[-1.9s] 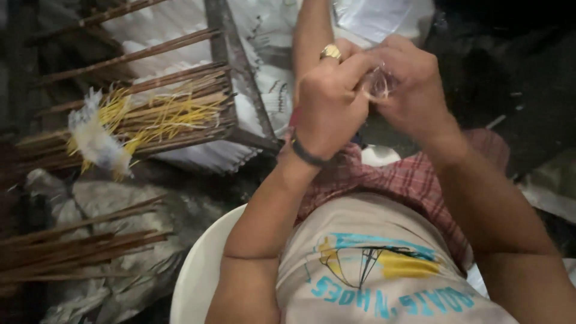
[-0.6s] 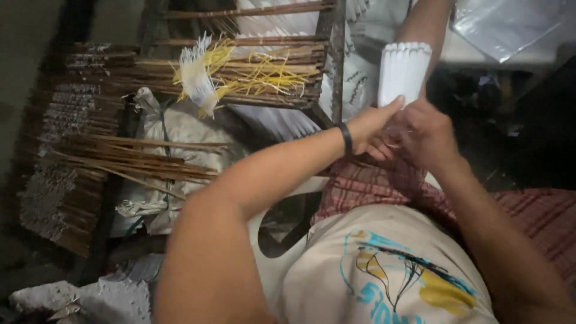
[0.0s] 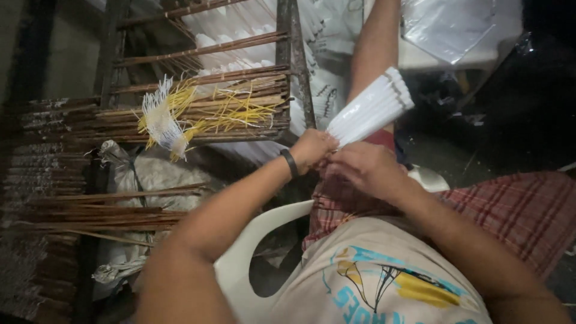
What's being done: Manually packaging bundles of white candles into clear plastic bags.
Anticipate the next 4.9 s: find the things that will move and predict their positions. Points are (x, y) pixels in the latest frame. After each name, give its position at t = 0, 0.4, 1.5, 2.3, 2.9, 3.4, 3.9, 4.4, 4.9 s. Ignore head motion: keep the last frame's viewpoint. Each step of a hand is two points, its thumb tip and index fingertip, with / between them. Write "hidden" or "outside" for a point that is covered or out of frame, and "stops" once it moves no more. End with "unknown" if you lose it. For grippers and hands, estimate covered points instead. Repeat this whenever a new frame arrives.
bagged bundle of white candles: (369, 108) (385, 105) (387, 106) (367, 118) (378, 108) (380, 120) (390, 161) (369, 133) (370, 159)
left hand: (339, 142)/(339, 147) (343, 137)/(346, 136) (349, 144)/(349, 142) (346, 141)/(341, 146) (366, 124)/(366, 133) (361, 149)/(355, 153) (353, 151)/(352, 156) (342, 149)/(339, 154) (355, 158)/(352, 161)
right hand: (330, 169)/(331, 163) (274, 107)/(271, 104) (267, 98)/(258, 96) (303, 67)/(303, 67) (383, 179)/(385, 173) (386, 132)/(397, 134) (333, 137)/(332, 143) (356, 161)/(356, 150) (357, 146)/(360, 139)

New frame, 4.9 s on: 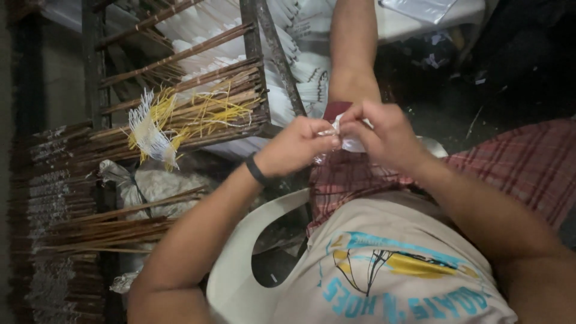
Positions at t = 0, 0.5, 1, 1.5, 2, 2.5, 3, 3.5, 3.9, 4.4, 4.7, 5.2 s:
bagged bundle of white candles: (351, 140) (353, 142) (351, 147) (348, 152) (347, 150) (346, 148) (350, 150) (352, 148) (354, 149) (355, 151) (356, 147) (352, 145)
short yellow string: hidden hidden hidden hidden (338, 129) (341, 128) (342, 131) (353, 123) (354, 126) (352, 124) (348, 111) (356, 117)
left hand: (337, 141)/(335, 144) (316, 137)/(308, 140) (308, 141)/(300, 150) (325, 134)/(316, 153) (329, 144)/(336, 135) (319, 130)/(331, 118) (337, 139)/(335, 131) (347, 123)/(344, 124) (351, 127)/(354, 125) (352, 127)/(352, 124) (352, 122)/(350, 124) (350, 120)/(353, 122)
right hand: (335, 128)/(337, 121) (301, 114)/(300, 108) (333, 146)/(318, 145) (342, 127)/(342, 120) (348, 124)/(351, 121) (345, 123)/(346, 119) (344, 122)/(345, 119) (351, 131)/(354, 126) (352, 120)/(352, 115) (348, 123)/(351, 120) (355, 117)/(352, 118) (363, 115)/(361, 121)

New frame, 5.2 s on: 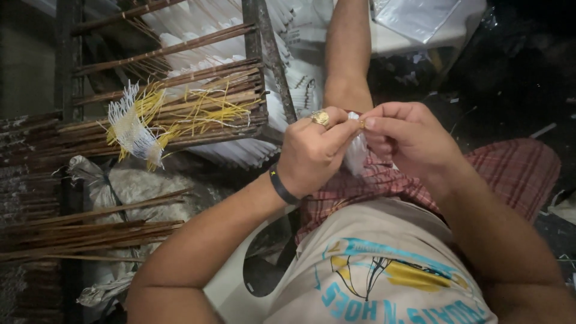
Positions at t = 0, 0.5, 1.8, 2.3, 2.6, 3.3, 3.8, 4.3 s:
bagged bundle of white candles: (356, 151) (344, 142) (355, 154) (348, 143) (352, 134) (310, 101) (299, 93) hidden
short yellow string: (361, 124) (334, 121) hidden hidden hidden hidden hidden hidden
left hand: (358, 126)/(360, 128) (327, 104)/(321, 108) (356, 127)/(358, 126) (335, 113)/(329, 114) (340, 124)/(333, 117) (349, 20)/(343, 30) (310, 104)/(307, 105) (331, 53)/(334, 58)
right hand: (366, 123)/(363, 128) (342, 142)/(344, 143) (364, 125)/(357, 132) (358, 122)/(355, 137) (337, 162)/(367, 110) (420, 72)/(438, 28) (410, 110)/(413, 102) (393, 99)/(393, 92)

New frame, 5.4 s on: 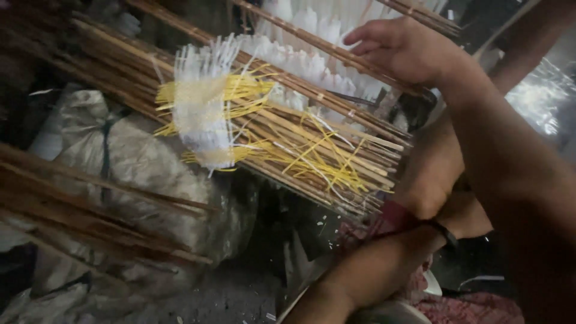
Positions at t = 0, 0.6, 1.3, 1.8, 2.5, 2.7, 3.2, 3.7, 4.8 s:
bundle of white taper candles: hidden hidden hidden (488, 134) (498, 277) (502, 281) (509, 290) (504, 293) (511, 301)
left hand: (484, 212)/(473, 220) (491, 204)/(487, 205) (503, 216)/(489, 221) (476, 117)/(498, 112) (480, 308)/(493, 280) (487, 305)/(494, 276) (495, 310)/(501, 280) (488, 309)/(494, 282) (498, 314)/(494, 294)
right hand: (366, 52)/(348, 42) (416, 116)/(422, 79) outside/(448, 27) unknown

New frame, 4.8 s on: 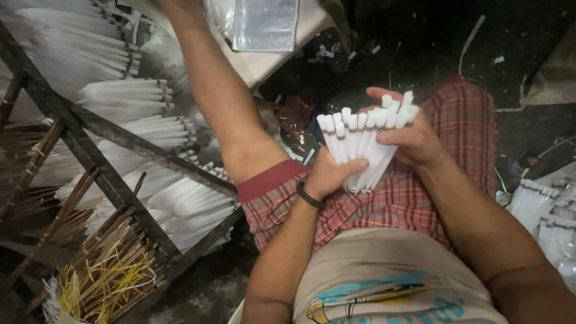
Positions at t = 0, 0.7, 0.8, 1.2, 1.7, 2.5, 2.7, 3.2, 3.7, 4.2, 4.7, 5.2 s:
bundle of white taper candles: (364, 142) (359, 127) (370, 120) (393, 135) (384, 109) (390, 127) (405, 127) (413, 183) (394, 164) (389, 182) (388, 185) (386, 219)
clear plastic bag: hidden hidden hidden (264, 15) (269, 10) (168, 23) (253, 120) (358, 211) (349, 188) (339, 192) (324, 179) (336, 162)
left hand: (373, 159)/(363, 144) (369, 147)/(355, 134) (390, 145)/(352, 123) (294, 38)/(296, 39) (271, 32)/(269, 31) (163, 24)/(185, 22) (285, 106)/(295, 114) (344, 181)/(349, 188) (337, 176)/(335, 164) (313, 169)/(313, 173) (305, 173)/(319, 161) (311, 167)/(320, 134)
right hand: (373, 144)/(369, 91) (381, 135)/(365, 90) (380, 153)/(360, 114) (404, 130)/(362, 103) (413, 90)/(360, 77) (418, 108)/(369, 85) (438, 119)/(390, 73) (444, 167)/(382, 126) (410, 147)/(369, 141) (411, 160)/(360, 147) (399, 168)/(359, 156) (390, 191)/(339, 207)

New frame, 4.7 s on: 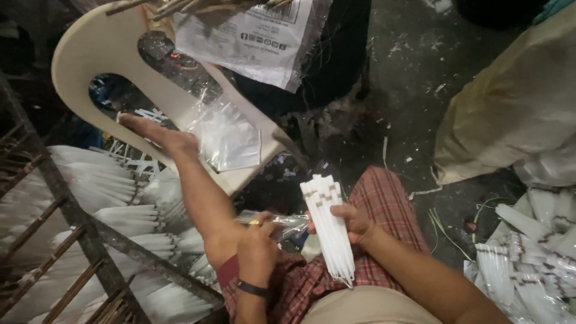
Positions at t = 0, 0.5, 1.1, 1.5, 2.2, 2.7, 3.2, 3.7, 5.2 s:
bundle of white taper candles: (330, 228) (339, 259) (338, 255) (340, 265) (346, 266) (344, 262) (337, 252) (306, 234) (207, 259)
clear plastic bag: (281, 223) (289, 214) (280, 211) (284, 206) (288, 215) (292, 217) (293, 221) (303, 237) (179, 256)
left hand: (271, 234)/(280, 223) (276, 231)/(278, 202) (298, 244)/(302, 212) (301, 246)/(307, 209) (312, 242)/(317, 215) (310, 242)/(316, 219) (312, 247)/(322, 221) (293, 248)/(290, 210) (220, 264)/(205, 261)
right hand: (331, 211)/(307, 213) (334, 233)/(302, 258) (318, 236)/(305, 239) (312, 249)/(304, 236) (320, 250)/(308, 239) (318, 240)/(316, 241) (324, 240)/(315, 227) (316, 224)/(307, 216) (233, 275)/(217, 251)

